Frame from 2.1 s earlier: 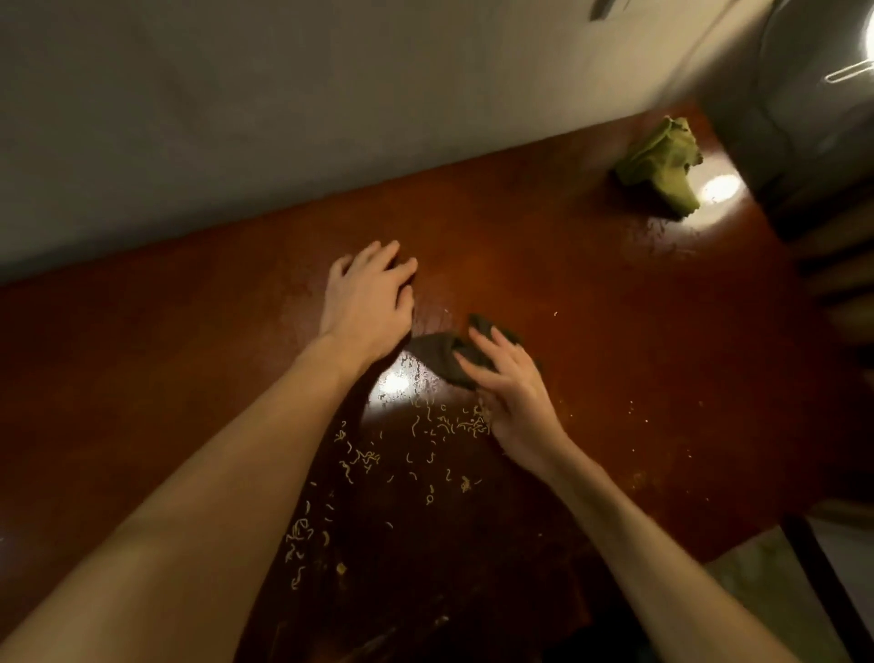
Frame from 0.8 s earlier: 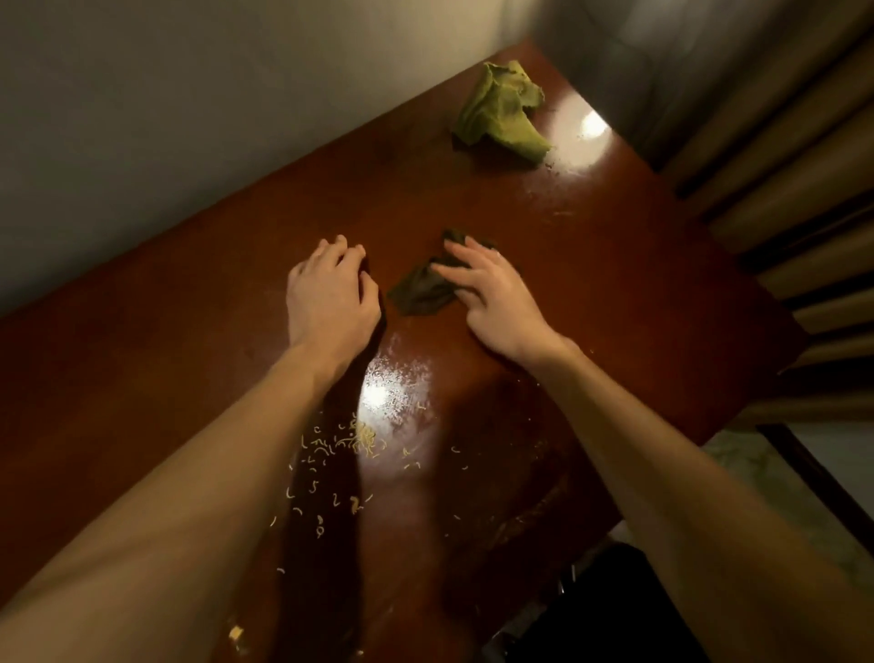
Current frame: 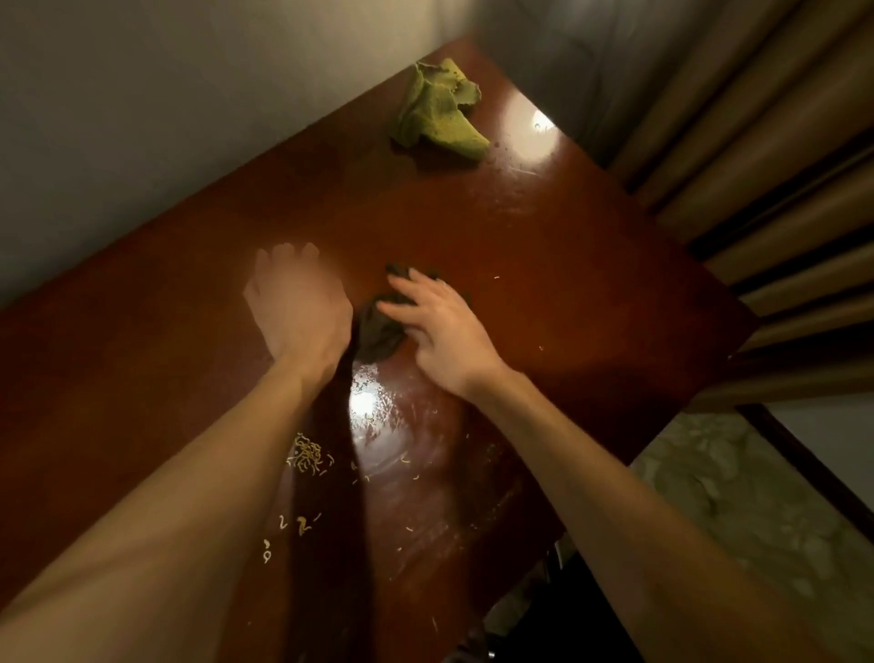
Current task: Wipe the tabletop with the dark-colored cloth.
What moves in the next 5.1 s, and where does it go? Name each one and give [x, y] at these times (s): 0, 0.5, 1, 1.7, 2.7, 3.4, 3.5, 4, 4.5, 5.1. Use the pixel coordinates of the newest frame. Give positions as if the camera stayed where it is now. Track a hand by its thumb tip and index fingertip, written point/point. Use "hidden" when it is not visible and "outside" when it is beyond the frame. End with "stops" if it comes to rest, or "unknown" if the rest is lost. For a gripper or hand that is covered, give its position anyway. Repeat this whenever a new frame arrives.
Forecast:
dark cloth: [396, 314] [486, 237] [456, 311] [512, 360] [566, 372] [473, 356] [484, 330] [402, 448] [504, 313] [429, 479]
left hand: [323, 274]/[308, 251] [408, 274]/[411, 242] [396, 264]/[405, 240] [487, 268]/[502, 230] [467, 283]/[480, 257] [377, 308]/[401, 279] [377, 306]/[402, 280] [366, 308]/[404, 278] [371, 307]/[403, 277] [360, 323]/[401, 278]
right hand: [415, 325]/[379, 295] [517, 264]/[485, 236] [495, 326]/[461, 297] [546, 401]/[515, 352] [577, 430]/[557, 379] [502, 383]/[480, 340] [512, 352]/[487, 315] [437, 494]/[405, 438] [530, 344]/[513, 309] [450, 538]/[440, 480]

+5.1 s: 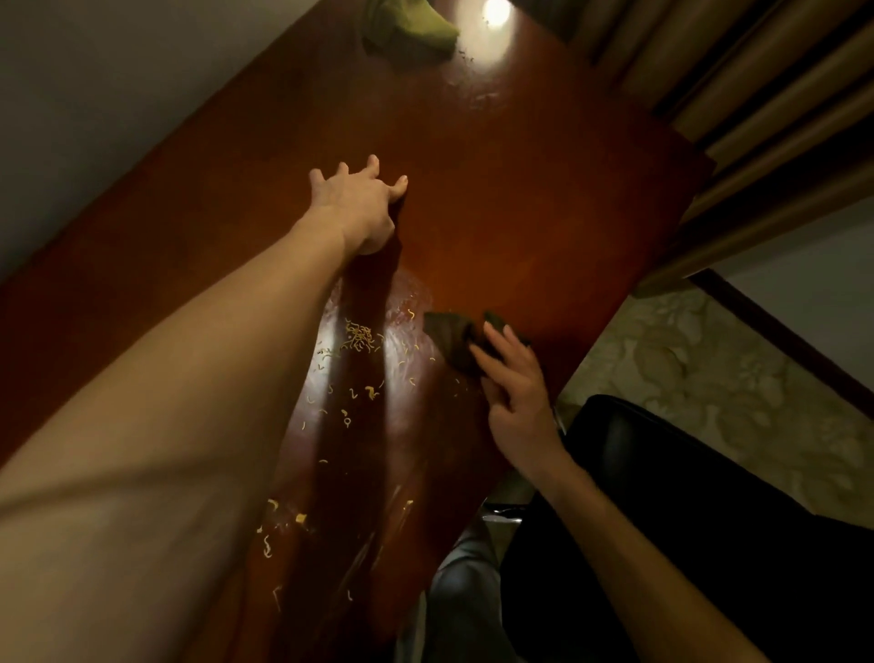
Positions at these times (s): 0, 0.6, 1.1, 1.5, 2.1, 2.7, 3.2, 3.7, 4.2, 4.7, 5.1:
dark cloth: [467, 340] [463, 351] [503, 288] [381, 328] [355, 263] [261, 265] [269, 276] [217, 321] [127, 371] [167, 339] [241, 255]
yellow noodle crumbs: [356, 355] [356, 355] [356, 355] [351, 379] [343, 420] stops
left hand: [377, 220]/[405, 173] [382, 219]/[404, 174] [382, 219]/[404, 175] [375, 213]/[406, 175] [279, 262]/[308, 217] [156, 311]/[164, 263] [177, 321]/[116, 263] [154, 343]/[113, 278] [123, 405]/[14, 361] [126, 408]/[37, 339] [129, 409]/[126, 323]
right hand: [493, 383]/[477, 337] [442, 394]/[456, 356] [502, 310]/[515, 275] [399, 359]/[369, 317] [377, 292]/[353, 255] [284, 284]/[246, 255] [296, 283]/[256, 255] [250, 339]/[203, 320] [175, 382]/[106, 380] [220, 334]/[158, 326] [285, 256]/[239, 250]

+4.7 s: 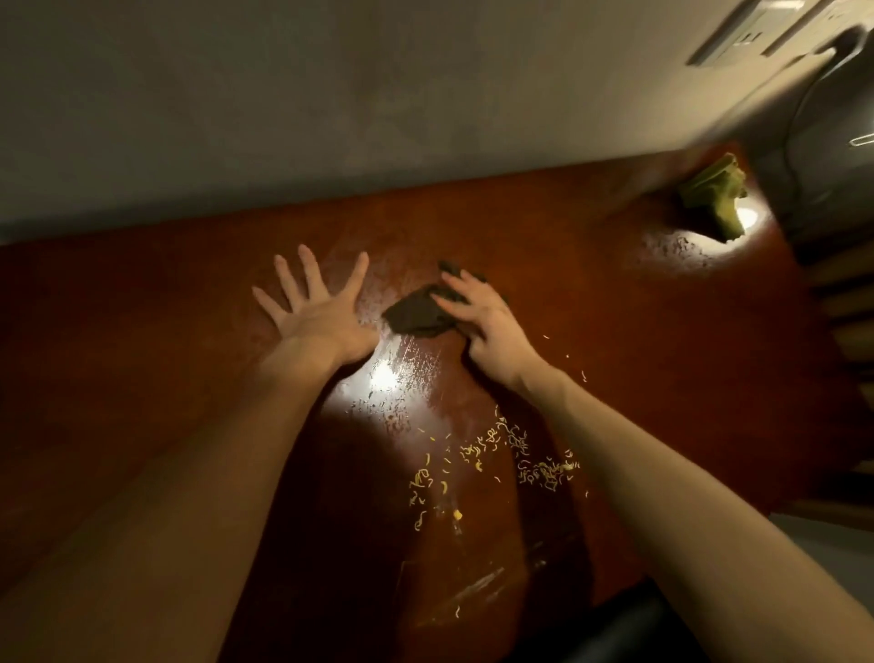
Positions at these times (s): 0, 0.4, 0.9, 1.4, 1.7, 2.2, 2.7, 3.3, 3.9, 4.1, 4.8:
dark cloth: [434, 306] [516, 282] [521, 374] [591, 339] [566, 388] [453, 442] [468, 333] [430, 426] [519, 351] [586, 399] [538, 501]
yellow noodle crumbs: [500, 459] [500, 459] [500, 459] [500, 459] [500, 459] [443, 485] [446, 503] stops
left hand: [373, 335]/[361, 250] [377, 338]/[427, 280] [415, 321]/[430, 281] [438, 338]/[434, 295] [419, 361]/[436, 324] [349, 438]/[402, 385] [360, 432]/[371, 349] [355, 432]/[371, 352] [358, 430]/[376, 355] [358, 431]/[378, 366] [361, 430]/[376, 367]
right hand: [473, 328]/[437, 294] [547, 304]/[517, 278] [552, 399]/[524, 371] [612, 369]/[592, 338] [581, 428]/[561, 392] [480, 484]/[447, 445] [486, 352]/[464, 322] [453, 447]/[413, 426] [547, 380]/[524, 350] [604, 433]/[589, 399] [522, 545]/[533, 500]

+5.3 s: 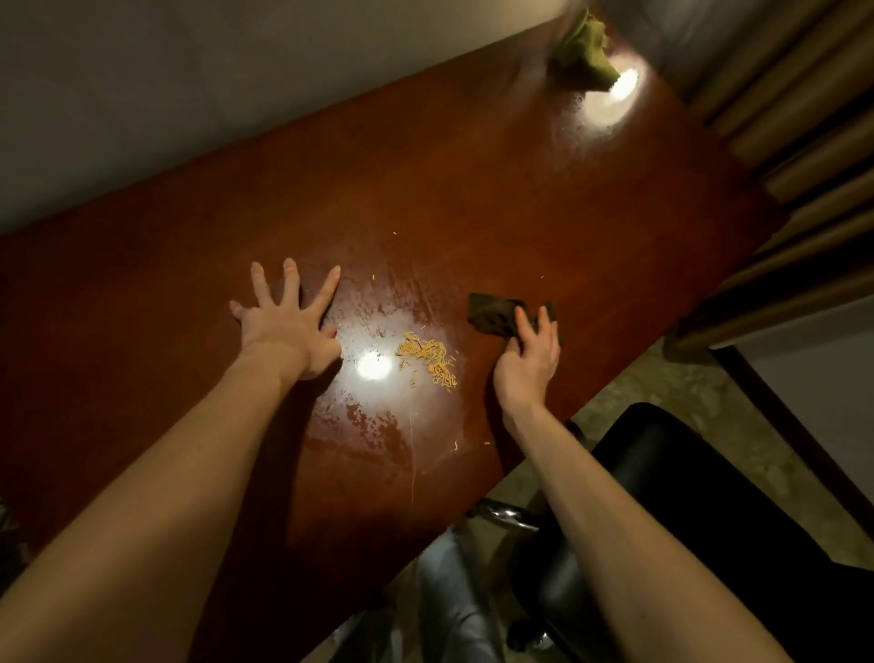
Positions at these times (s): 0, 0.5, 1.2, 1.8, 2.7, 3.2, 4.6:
dark cloth: [508, 316] [529, 237] [479, 263] [363, 237] [346, 240] [303, 331] [141, 487]
left hand: [336, 322]/[332, 264] [336, 317]/[327, 258] [335, 312]/[327, 254] [332, 315]/[331, 260] [301, 322]/[254, 273] [201, 361]/[144, 325] [96, 481]/[85, 490]
right hand: [516, 343]/[520, 308] [547, 252]/[537, 228] [493, 281]/[479, 250] [395, 257]/[360, 239] [370, 249]/[344, 225] [347, 333]/[285, 333] [132, 548]/[100, 487]

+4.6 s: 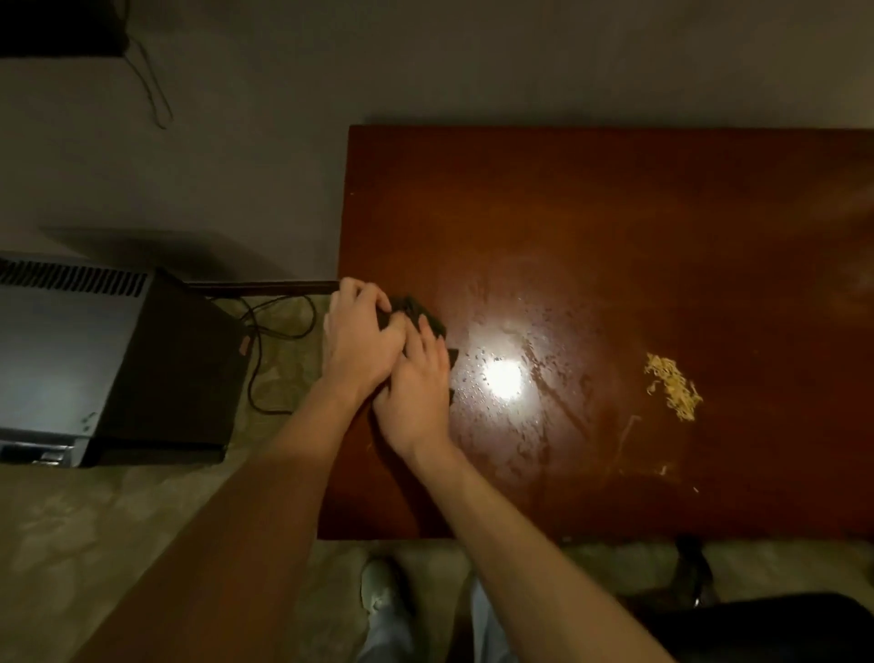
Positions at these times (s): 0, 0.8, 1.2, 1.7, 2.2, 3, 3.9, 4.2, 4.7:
dark cloth: [417, 335] [577, 452] [646, 472] [653, 454] [595, 370] [550, 279] [725, 331] [766, 289] [761, 302]
left hand: [398, 312]/[390, 313] [568, 429]/[561, 429] [639, 468]/[637, 449] [631, 450]/[625, 438] [517, 418]/[530, 377] [473, 361]/[461, 312] [597, 345]/[612, 300] [593, 346]/[627, 291] [596, 345]/[636, 288]
right hand: [386, 372]/[396, 318] [557, 494]/[530, 456] [678, 517]/[626, 467] [665, 507]/[625, 447] [603, 409]/[601, 347] [553, 317]/[564, 258] [757, 383]/[730, 324] [784, 335]/[776, 277] [784, 344]/[769, 294]

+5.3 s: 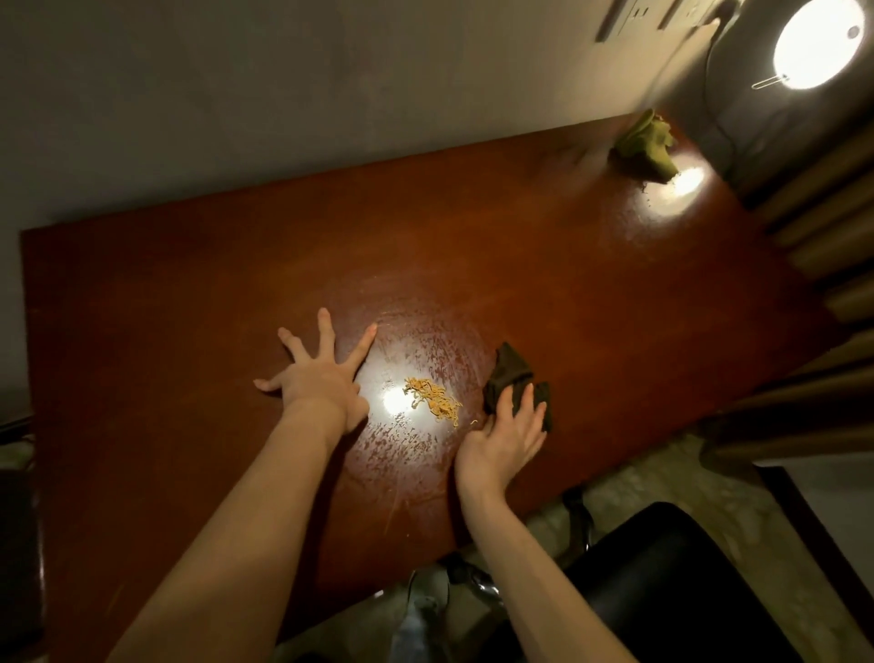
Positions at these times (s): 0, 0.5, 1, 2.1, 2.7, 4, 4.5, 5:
dark cloth: [515, 388] [515, 334] [492, 303] [534, 227] [460, 352] [490, 298] [455, 338] [428, 373]
left hand: [360, 384]/[376, 321] [366, 378]/[375, 313] [463, 321]/[448, 295] [480, 165]/[456, 196] [372, 358]/[381, 354] [430, 272]/[436, 276] [379, 315]/[387, 324] [353, 383]/[367, 380]
right hand: [492, 433]/[513, 388] [504, 367]/[512, 328] [505, 323]/[498, 312] [589, 166]/[588, 170] [468, 380]/[478, 388] [527, 322]/[537, 325] [469, 361]/[461, 358] [481, 390]/[472, 411]

